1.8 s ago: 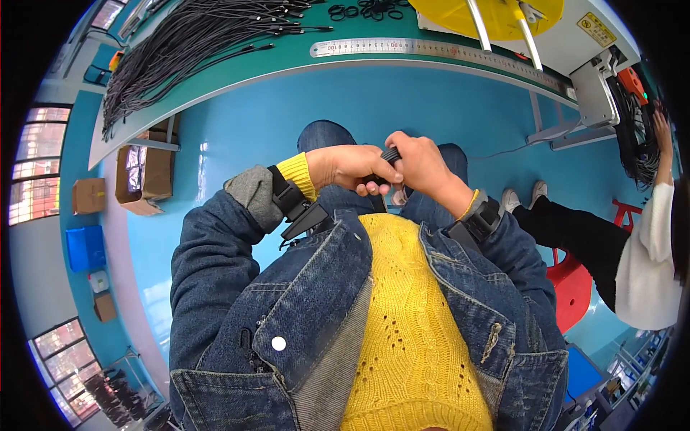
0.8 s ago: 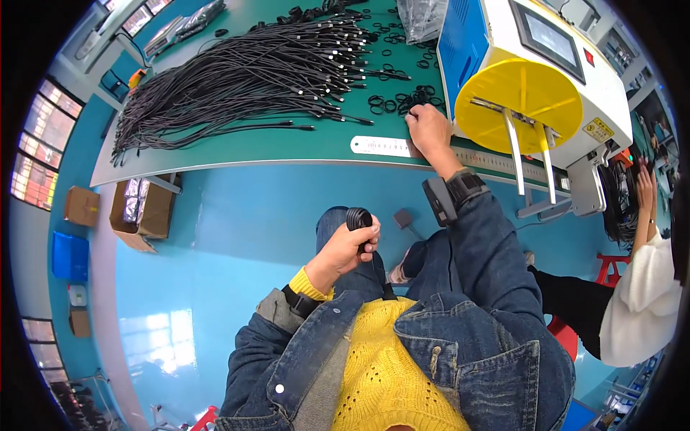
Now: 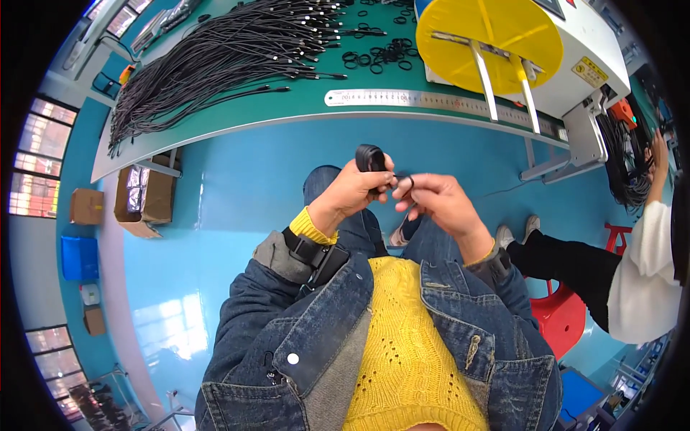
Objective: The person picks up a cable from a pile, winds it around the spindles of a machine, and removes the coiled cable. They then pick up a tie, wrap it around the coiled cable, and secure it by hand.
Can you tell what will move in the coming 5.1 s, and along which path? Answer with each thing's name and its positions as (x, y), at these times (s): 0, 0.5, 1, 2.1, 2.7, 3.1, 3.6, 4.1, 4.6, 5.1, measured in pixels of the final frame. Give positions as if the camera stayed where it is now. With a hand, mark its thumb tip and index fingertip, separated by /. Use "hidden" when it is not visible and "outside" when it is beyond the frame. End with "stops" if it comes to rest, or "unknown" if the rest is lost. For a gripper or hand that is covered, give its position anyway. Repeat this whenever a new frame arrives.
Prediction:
black cable: (371, 164) (406, 201) (389, 188) outside stops
black cable: hidden hidden hidden (210, 108) (228, 102) (204, 71) (270, 188) (358, 117) (460, 54) (454, 60)
black elastic tie: (404, 184) (404, 209) (394, 184) hidden hidden hidden hidden hidden hidden hidden
left hand: (390, 171)/(390, 165) (411, 225)/(412, 212) (401, 214)/(402, 199) (210, 104)/(206, 102) (236, 102)/(228, 103) (211, 61)/(212, 67) (319, 192)/(320, 193) (469, 127)/(477, 114) (472, 61)/(472, 54) (454, 69)/(455, 57)
right hand: (414, 182)/(402, 176) (407, 208)/(398, 180) (399, 176)/(405, 176) (399, 224)/(405, 223) (391, 226)/(397, 223) (400, 224)/(406, 221) (447, 188)/(468, 160) (537, 147)/(543, 131) (517, 84)/(520, 82) (482, 180)/(480, 180)

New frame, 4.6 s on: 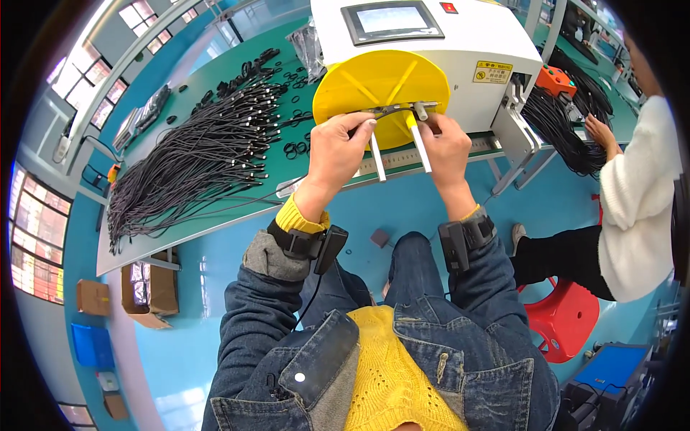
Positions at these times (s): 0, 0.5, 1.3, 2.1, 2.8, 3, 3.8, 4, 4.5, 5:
black cable: (361, 122) (350, 134) (395, 149) (401, 152) (410, 148) (422, 184) (372, 263) (366, 267) (361, 281) (363, 283)
left hand: (369, 126)/(369, 118) (352, 142)/(350, 131) (376, 171)/(375, 148) (384, 160)/(368, 118) (402, 167)/(389, 159) (410, 203)/(398, 193) (388, 249)/(387, 267) (389, 267)/(380, 280) (379, 279)/(369, 295) (374, 280)/(377, 303)
right hand: (423, 124)/(426, 119) (427, 220)/(427, 220) (420, 237)/(420, 238) (407, 170)/(425, 105) (408, 156)/(421, 147) (414, 183)/(431, 175) (374, 250)/(378, 240) (378, 257)/(379, 249) (370, 268)/(367, 260) (366, 277)/(370, 273)

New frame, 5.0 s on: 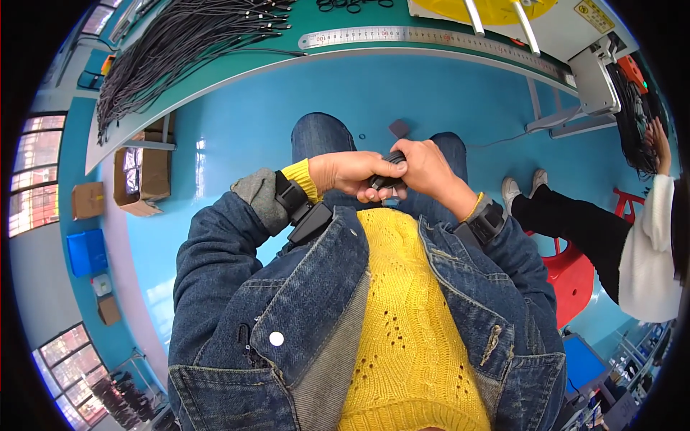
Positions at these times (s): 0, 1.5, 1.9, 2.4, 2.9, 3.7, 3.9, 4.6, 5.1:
black cable: (389, 169) (338, 89) (375, 114) (405, 144) (399, 132) (393, 135) (392, 136) (356, 117) outside
black elastic tie: hidden (340, 90) (395, 134) (394, 150) (400, 132) (393, 135) (389, 138) (347, 116) hidden
left hand: (407, 168)/(401, 197) (334, 81)/(335, 86) (383, 127)/(380, 135) (407, 174)/(402, 171) (405, 158)/(417, 155) (396, 145)/(403, 142) (399, 163)/(396, 160) (349, 92)/(370, 120) outside
right hand: (394, 163)/(398, 160) (340, 84)/(345, 93) (401, 130)/(393, 133) (402, 157)/(390, 124) (413, 128)/(413, 116) (406, 126)/(411, 118) (396, 139)/(401, 129) (423, 92)/(416, 117) (417, 159)/(421, 168)

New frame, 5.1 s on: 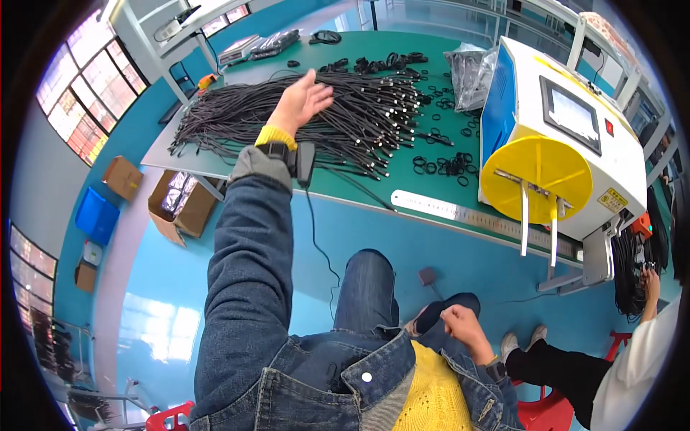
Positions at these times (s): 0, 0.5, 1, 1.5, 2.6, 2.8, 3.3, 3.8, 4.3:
black cable: hidden (309, 161) (302, 161) (357, 247) (514, 193) (511, 189) (505, 190) (537, 215) (544, 224)
left hand: (311, 75)/(323, 82) (315, 169)/(311, 161) (314, 158)/(316, 160) (408, 254)/(407, 253) (518, 200)/(521, 193) (517, 195)/(520, 188) (506, 196)/(512, 187) (508, 221)/(515, 208) (526, 242)/(544, 223)
right hand: (443, 312)/(444, 319) (436, 307)/(438, 313) (447, 290)/(447, 295) (485, 288)/(501, 271) (548, 216)/(553, 214) (548, 214)/(551, 215) (505, 285)/(505, 285) (492, 295)/(491, 296) (515, 283)/(512, 284)

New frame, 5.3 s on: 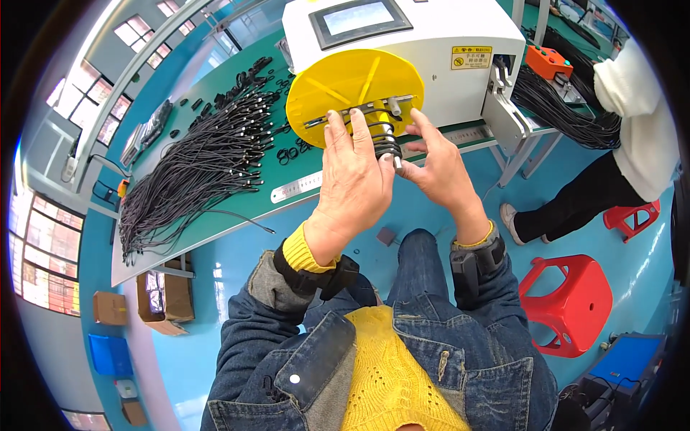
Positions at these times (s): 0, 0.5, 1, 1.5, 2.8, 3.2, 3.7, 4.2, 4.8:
black cable: (384, 144) (391, 152) (391, 146) (388, 214) (343, 254) (340, 264) (329, 264) (292, 257) (274, 162)
left hand: (383, 158)/(357, 117) (379, 161)/(368, 141) (383, 159)/(375, 153) (389, 237)/(381, 224) (346, 237)/(354, 240) (337, 241)/(347, 242) (325, 245)/(341, 247) (299, 246)/(302, 251) (295, 159)/(290, 159)
right hand: (392, 161)/(413, 116) (379, 162)/(390, 122) (379, 151)/(393, 135) (392, 215)/(397, 205) (342, 278)/(339, 229) (339, 284)/(331, 239) (333, 277)/(316, 239) (296, 160)/(294, 154) (304, 150)/(304, 148)

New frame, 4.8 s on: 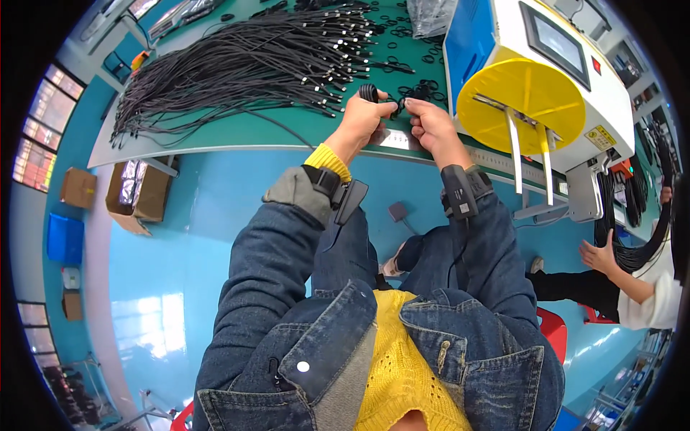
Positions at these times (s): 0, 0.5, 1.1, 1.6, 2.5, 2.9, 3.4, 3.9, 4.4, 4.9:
black cable: (369, 97) (382, 87) (362, 150) (398, 224) (390, 226) (393, 226) (394, 236) (397, 236) (334, 99) outside
black elastic tie: (401, 105) (421, 113) (399, 168) (421, 226) (395, 221) (396, 225) (396, 229) (397, 234) hidden hidden
black elastic tie: (394, 110) (437, 140) stops
left hand: (395, 107)/(388, 103) (399, 106)/(397, 95) (390, 166)/(386, 155) (404, 243)/(407, 233) (384, 191)/(408, 224) (407, 238)/(405, 235) (410, 247)/(404, 249) (389, 229)/(414, 232) (406, 249)/(406, 238) (260, 28)/(267, 24)
right hand: (405, 102)/(402, 101) (424, 114)/(420, 114) (413, 182)/(404, 181) (420, 220)/(416, 196) (392, 221)/(393, 222) (411, 207)/(403, 221) (392, 211)/(401, 222) (404, 202)/(406, 216) (383, 218)/(400, 217) (409, 236)/(416, 245)

